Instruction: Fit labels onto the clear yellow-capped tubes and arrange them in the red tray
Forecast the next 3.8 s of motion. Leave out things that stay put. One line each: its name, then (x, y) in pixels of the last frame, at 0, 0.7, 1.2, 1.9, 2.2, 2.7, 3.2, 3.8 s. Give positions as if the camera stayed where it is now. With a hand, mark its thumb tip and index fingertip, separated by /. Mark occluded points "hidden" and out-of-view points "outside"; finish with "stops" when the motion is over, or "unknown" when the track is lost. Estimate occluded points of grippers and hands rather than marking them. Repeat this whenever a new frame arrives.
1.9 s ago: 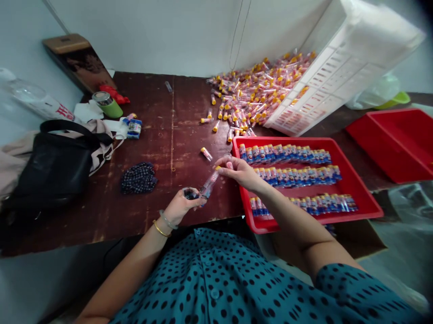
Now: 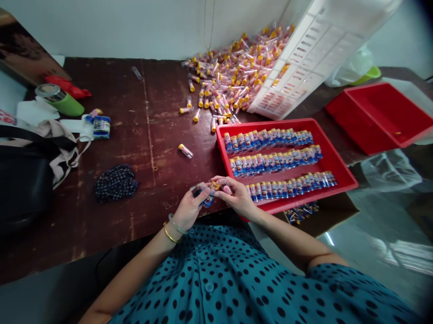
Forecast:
stack of blue labels: (198, 190) (202, 189) (199, 188) (195, 185) (188, 189) (189, 191) (195, 193) (202, 193)
clear yellow-capped tube: (211, 193) (304, 130) (308, 128) hidden hidden hidden hidden hidden
clear yellow-capped tube: (227, 189) hidden hidden (223, 172) (223, 163) (218, 175) (223, 175) (218, 186)
right hand: (214, 194)/(215, 188) (301, 125)/(302, 123) (308, 117)/(306, 117) (213, 180)/(214, 181) (232, 161)/(228, 156) (226, 167)/(220, 162) (231, 165)/(226, 162) (222, 183)/(223, 179)

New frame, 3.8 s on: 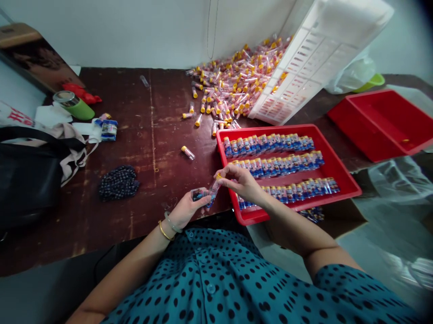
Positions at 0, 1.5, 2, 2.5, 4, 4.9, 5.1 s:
stack of blue labels: (199, 194) (187, 189) (176, 194) (140, 193) (176, 198) (199, 192) (205, 187)
clear yellow-capped tube: (215, 187) (304, 134) hidden hidden hidden hidden hidden
clear yellow-capped tube: (187, 152) (187, 152) (180, 150) (186, 121) (192, 184) (208, 195) (216, 190)
clear yellow-capped tube: (198, 121) (198, 121) (198, 121) (185, 116) (208, 173) (224, 188) (230, 183)
left hand: (214, 198)/(211, 198) (198, 185)/(198, 181) (186, 189)/(188, 189) (151, 193)/(155, 192) (189, 199)/(190, 195) (211, 194)/(211, 191) (217, 187)/(218, 187)
right hand: (218, 184)/(220, 181) (307, 120)/(309, 119) (180, 155)/(179, 149) (182, 128)/(180, 124) (193, 179)/(197, 178) (212, 192)/(211, 184) (223, 183)/(221, 179)

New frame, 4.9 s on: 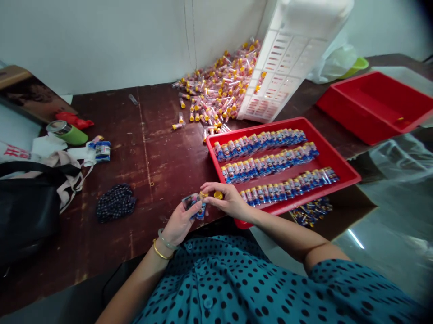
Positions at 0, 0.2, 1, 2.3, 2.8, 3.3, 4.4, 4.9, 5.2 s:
stack of blue labels: (192, 202) (197, 197) (194, 196) (178, 202) (179, 202) (176, 203) (192, 200) hidden hidden
clear yellow-capped tube: (202, 204) (213, 195) (302, 123) hidden hidden hidden hidden hidden hidden
clear yellow-capped tube: (218, 194) (223, 188) hidden (206, 178) (203, 180) (205, 177) (205, 200) (312, 130) (301, 128)
left hand: (203, 203)/(205, 199) (209, 195)/(212, 195) (202, 192)/(203, 191) (195, 203)/(189, 203) (192, 204)/(190, 204) (194, 204)/(187, 204) (203, 199)/(205, 197) unknown
right hand: (205, 201)/(203, 193) (214, 191)/(213, 186) (291, 117)/(288, 117) (206, 174)/(203, 171) (199, 187)/(198, 187) (206, 171)/(205, 165) (206, 201)/(205, 195) (312, 116)/(313, 115) (298, 112)/(299, 110)

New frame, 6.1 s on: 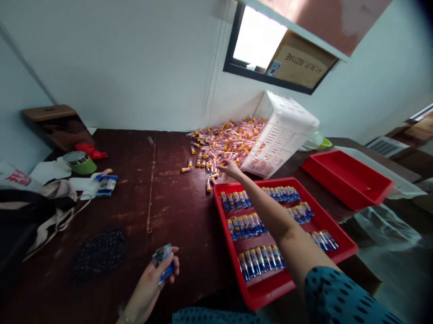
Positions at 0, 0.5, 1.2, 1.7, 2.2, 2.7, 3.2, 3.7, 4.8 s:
stack of blue labels: (164, 262) (157, 273) (164, 268) (167, 269) (188, 267) (201, 261) (184, 256) hidden (167, 261)
clear yellow-capped tube: hidden (196, 195) (189, 239) (201, 247) (206, 252) (212, 261) (313, 192) (298, 189) hidden
clear yellow-capped tube: hidden (198, 210) (198, 210) (198, 210) (198, 210) (198, 210) (198, 210) (198, 210) (188, 244)
left hand: (176, 253)/(179, 250) (164, 264)/(170, 261) (181, 264)/(175, 270) (190, 276)/(184, 278) (205, 270)/(206, 265) (217, 263)/(217, 261) (198, 253)/(193, 242) unknown
right hand: (216, 164)/(219, 164) (187, 202)/(189, 199) (192, 245)/(186, 246) (209, 239)/(203, 232) (211, 252)/(211, 246) (218, 264)/(217, 255) (308, 184)/(310, 181) (287, 171)/(287, 169) (185, 255)/(185, 256)

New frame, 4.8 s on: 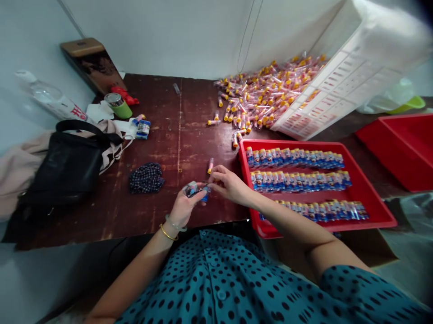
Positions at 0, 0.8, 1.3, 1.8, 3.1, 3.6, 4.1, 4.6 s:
stack of blue labels: (194, 189) (195, 196) (210, 196) (212, 196) (207, 196) (197, 197) (206, 195) (208, 198)
clear yellow-capped tube: (211, 181) (221, 182) (221, 195) (221, 197) (260, 184) hidden hidden hidden
clear yellow-capped tube: (210, 166) (210, 166) (210, 166) (210, 166) (210, 166) (208, 166) (223, 188) (233, 187)
left hand: (207, 191)/(204, 187) (211, 201)/(207, 200) (221, 197)/(221, 194) (224, 197)/(222, 193) (217, 194)/(217, 194) (206, 193)/(206, 193) (219, 195)/(216, 199) (224, 208)/(216, 206)
right hand: (209, 187)/(209, 188) (226, 176)/(226, 173) (221, 200)/(223, 192) (225, 198)/(225, 195) (263, 184)/(263, 187) (209, 171)/(206, 171) (220, 191)/(219, 192) (244, 181)/(240, 177)

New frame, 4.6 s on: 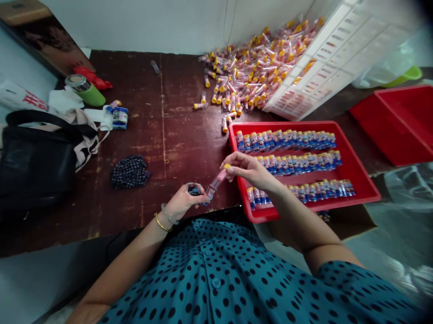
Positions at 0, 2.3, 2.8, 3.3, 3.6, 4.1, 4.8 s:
stack of blue labels: (194, 190) hidden (178, 183) (181, 174) (182, 176) (191, 182) (196, 183)
clear yellow-capped tube: hidden hidden (209, 143) (196, 170) (201, 174) (212, 176) (214, 177)
clear yellow-capped tube: hidden hidden hidden hidden (220, 165) (222, 180) (224, 174)
right hand: (229, 169)/(227, 166) (209, 119)/(212, 115) (199, 137)/(204, 136) (197, 162)/(197, 158) (206, 172)/(207, 169) (213, 184)/(207, 177) (213, 176)/(214, 180)

